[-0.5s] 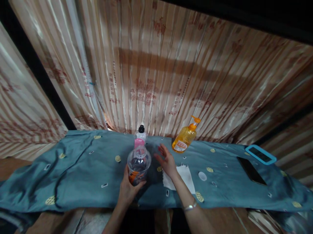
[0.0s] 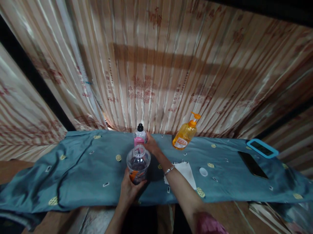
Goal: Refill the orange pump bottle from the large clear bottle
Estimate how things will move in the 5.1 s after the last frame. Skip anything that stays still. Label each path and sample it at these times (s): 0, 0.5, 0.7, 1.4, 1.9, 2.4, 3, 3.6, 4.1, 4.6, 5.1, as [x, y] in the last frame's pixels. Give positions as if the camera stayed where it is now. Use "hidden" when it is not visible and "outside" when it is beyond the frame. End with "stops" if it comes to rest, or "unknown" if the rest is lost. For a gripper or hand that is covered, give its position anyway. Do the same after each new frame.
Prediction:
small clear bottle with pink label: [154, 147] [172, 158] [185, 174] [187, 171] [179, 172] stops
black bottle cap: [158, 133] [183, 141] [197, 159] [198, 157] [183, 157] [187, 162] [187, 162] [186, 162] [189, 163] [189, 164] [200, 157]
white paper tissue: [180, 175] [180, 175] [180, 175] [178, 182] [176, 186] stops

